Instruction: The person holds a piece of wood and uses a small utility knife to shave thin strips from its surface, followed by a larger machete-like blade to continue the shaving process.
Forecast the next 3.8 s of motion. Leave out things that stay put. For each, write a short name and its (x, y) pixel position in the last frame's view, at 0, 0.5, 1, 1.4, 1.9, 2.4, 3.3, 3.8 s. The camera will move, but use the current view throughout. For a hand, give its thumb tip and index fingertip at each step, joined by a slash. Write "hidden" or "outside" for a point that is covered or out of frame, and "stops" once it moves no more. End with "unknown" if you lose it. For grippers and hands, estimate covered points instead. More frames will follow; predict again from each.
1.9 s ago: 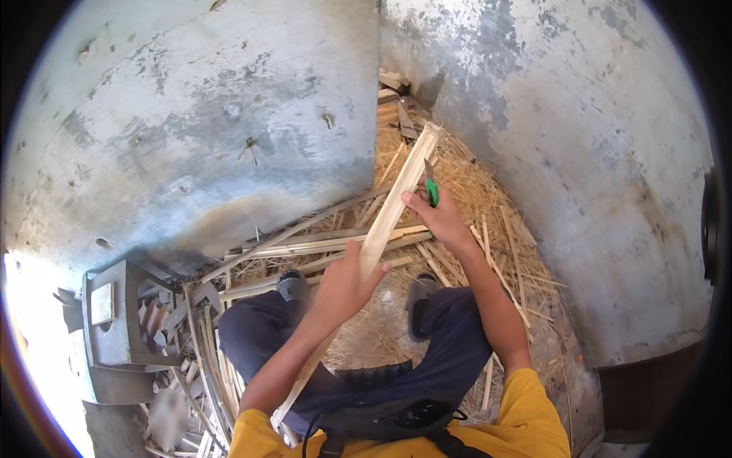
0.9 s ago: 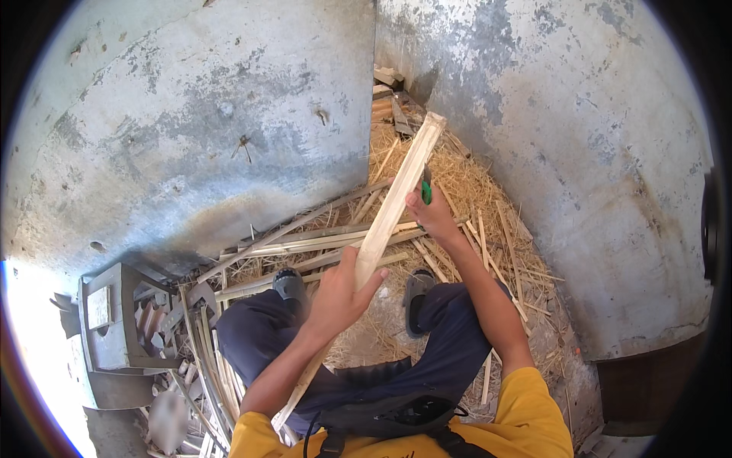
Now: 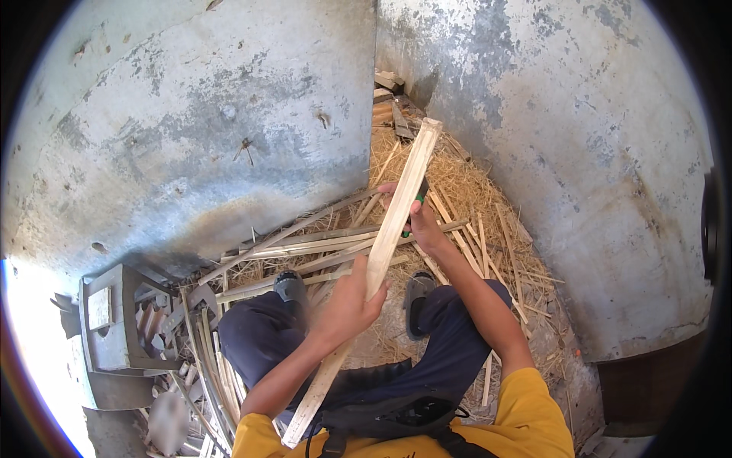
long pale bamboo slat: (381, 252) (382, 255) (349, 246) (346, 249) (344, 248) (345, 249) (364, 264) (381, 276)
green utility knife: (421, 195) (422, 194) (412, 197) (387, 238) (376, 249) (376, 250) (440, 175) (494, 159)
left hand: (388, 283)/(369, 269) (386, 286)/(368, 273) (369, 262)/(347, 252) (379, 268)/(357, 255) (370, 258)/(357, 243) (364, 279)/(354, 249) (369, 298)/(365, 267) (386, 310)/(375, 286)
right hand: (420, 204)/(381, 192) (421, 208)/(379, 191) (409, 207)/(410, 195) (383, 250)/(389, 231) (376, 261)/(376, 247) (377, 259)/(378, 249) (432, 183)/(436, 182) (489, 152)/(491, 156)

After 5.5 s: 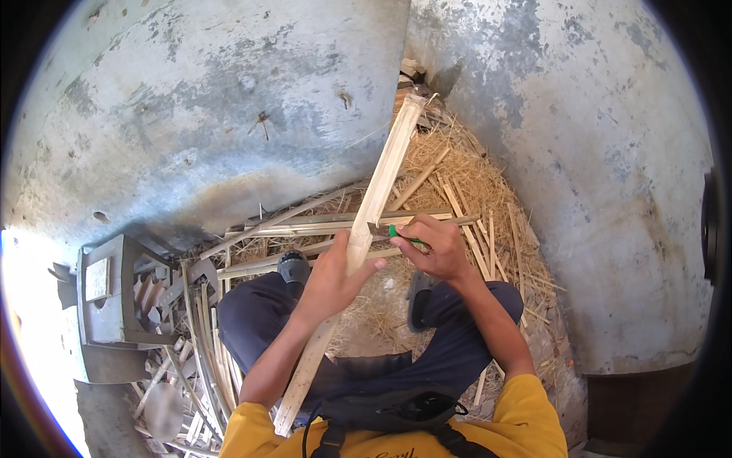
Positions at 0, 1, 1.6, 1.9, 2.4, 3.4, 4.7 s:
long pale bamboo slat: (359, 243) (384, 262) (371, 253) (329, 263) (276, 165) (314, 120) (251, 175)
green utility knife: (396, 232) (492, 167) (492, 174) (481, 162) (435, 198) (444, 189) (437, 195)
left hand: (386, 261)/(361, 239) (401, 292)/(379, 264) (386, 272)/(363, 251) (359, 248)/(350, 223) (320, 185)/(334, 169) (327, 177)/(320, 161) (328, 188)/(315, 167)
right hand: (400, 236)/(405, 230) (484, 154)/(487, 160) (476, 169)/(478, 169) (475, 169)/(480, 161) (420, 212)/(420, 200) (439, 200)/(436, 175) (421, 208)/(421, 193)

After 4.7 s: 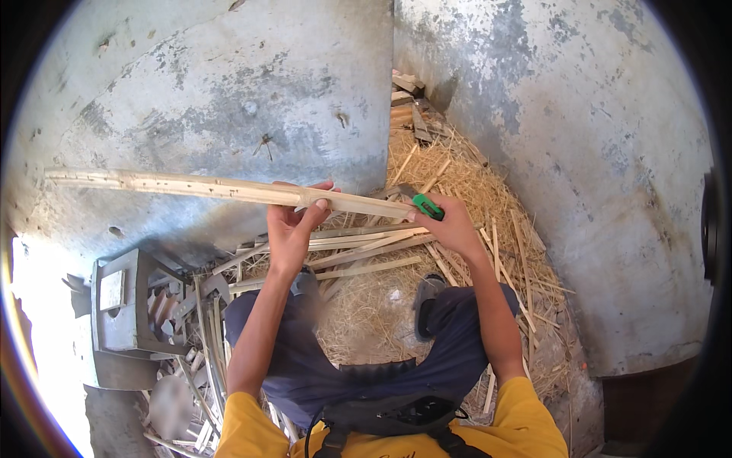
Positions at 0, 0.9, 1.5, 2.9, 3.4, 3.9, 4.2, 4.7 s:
long pale bamboo slat: (252, 192) (315, 274) (334, 264) (337, 265) (335, 266) (332, 290) (330, 284) (334, 269)
green utility knife: (424, 204) (460, 199) (382, 242) (380, 239) (378, 239) (430, 192) (406, 224) (363, 266)
left hand: (319, 201)/(307, 183) (318, 296)/(309, 267) (346, 295)/(335, 283) (352, 297)/(339, 287) (348, 300)/(336, 285) (343, 323)/(334, 308) (343, 312)/(336, 300) (344, 302)/(340, 303)
right hand: (409, 217)/(410, 203) (446, 214)/(445, 192) (384, 251)/(388, 236) (383, 249)/(386, 242) (385, 247)/(388, 240) (427, 197)/(433, 188) (397, 231)/(403, 216) (365, 275)/(368, 261)

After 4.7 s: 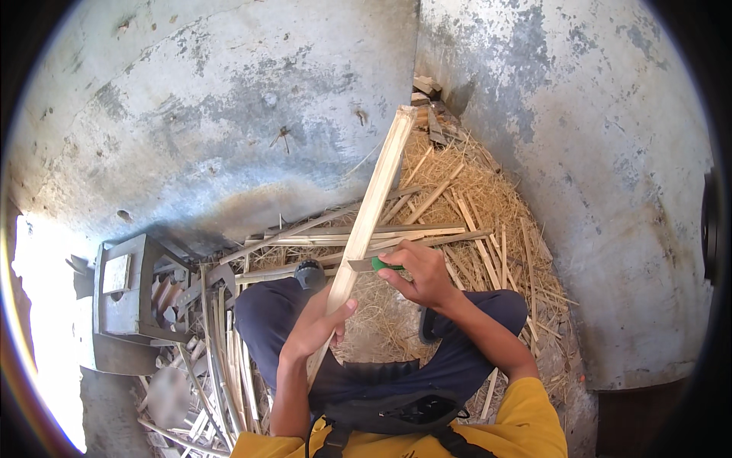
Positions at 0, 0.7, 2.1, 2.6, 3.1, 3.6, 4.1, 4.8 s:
long pale bamboo slat: (349, 264) (347, 266) (359, 341) (335, 283) (346, 276) (345, 271) (345, 269) (331, 290)
green utility knife: (379, 263) (376, 265) (489, 177) (395, 238) (365, 269) (372, 265) (373, 264) (438, 195)
left hand: (357, 299)/(352, 299) (354, 303)/(350, 306) (353, 370)/(350, 361) (338, 315)/(324, 313) (344, 301)/(337, 302) (342, 296)/(333, 282) (340, 297)/(334, 284) (323, 322)/(323, 314)
right hand: (380, 273)/(384, 258) (380, 273)/(380, 261) (476, 176)/(479, 175) (393, 243)/(397, 231) (370, 279)/(372, 268) (374, 274)/(377, 263) (375, 273)/(377, 261) (436, 201)/(441, 191)

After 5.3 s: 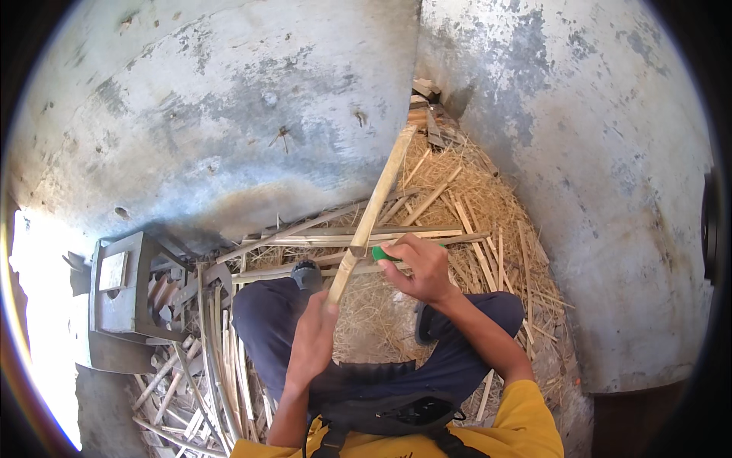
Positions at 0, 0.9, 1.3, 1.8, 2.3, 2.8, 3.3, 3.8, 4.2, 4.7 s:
long pale bamboo slat: (341, 279) (345, 312) (332, 321) (333, 317) (327, 313) (334, 310) (325, 307) (307, 300) (333, 282) (344, 278)
green utility knife: (380, 253) (435, 195) (424, 198) (428, 200) (453, 200) (441, 201) (450, 213) (472, 192) (379, 254) (367, 267)
left hand: (332, 304)/(331, 297) (333, 336)/(332, 328) (324, 341)/(323, 333) (330, 337)/(323, 326) (327, 335)/(313, 322) (327, 337)/(313, 323) (302, 343)/(299, 327) (293, 328)/(302, 321) (316, 310)/(338, 312) (323, 305)/(345, 314)
right hand: (384, 261)/(387, 250) (433, 197)/(436, 192) (425, 202)/(429, 194) (425, 208)/(432, 198) (433, 203)/(432, 200) (423, 212)/(421, 212) (434, 219)/(427, 222) (460, 196)/(473, 176) (385, 263)/(382, 245) (375, 278)/(372, 262)

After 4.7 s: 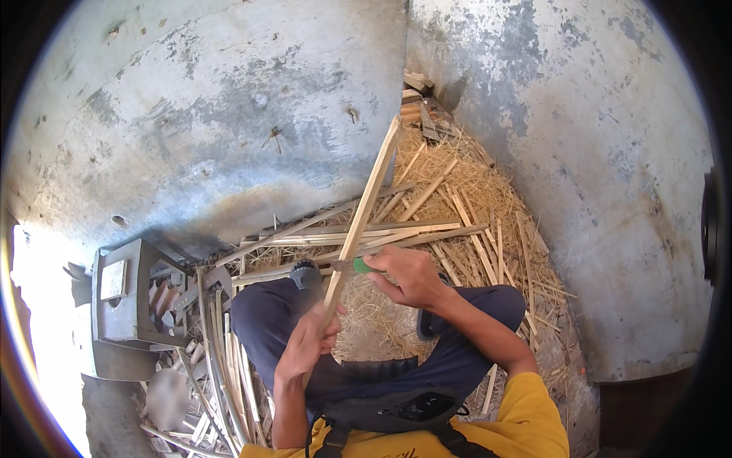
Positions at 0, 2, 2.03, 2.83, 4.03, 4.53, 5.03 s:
long pale bamboo slat: (340, 277) (340, 345) (334, 346) (334, 288) (334, 276) (335, 294) (335, 313)
green utility knife: (363, 264) (486, 163) (487, 161) (408, 221) (362, 269) (390, 230) (418, 193)
left hand: (320, 305)/(343, 313) (318, 357)/(338, 372) (315, 358)/(335, 373) (318, 313)/(337, 323) (330, 308)/(327, 302) (329, 330)/(328, 325) (327, 349)/(325, 345)
right hand: (371, 275)/(367, 260) (470, 168)/(470, 164) (477, 166)/(478, 162) (407, 227)/(406, 212) (365, 278)/(365, 258) (390, 236)/(392, 220) (417, 198)/(420, 186)

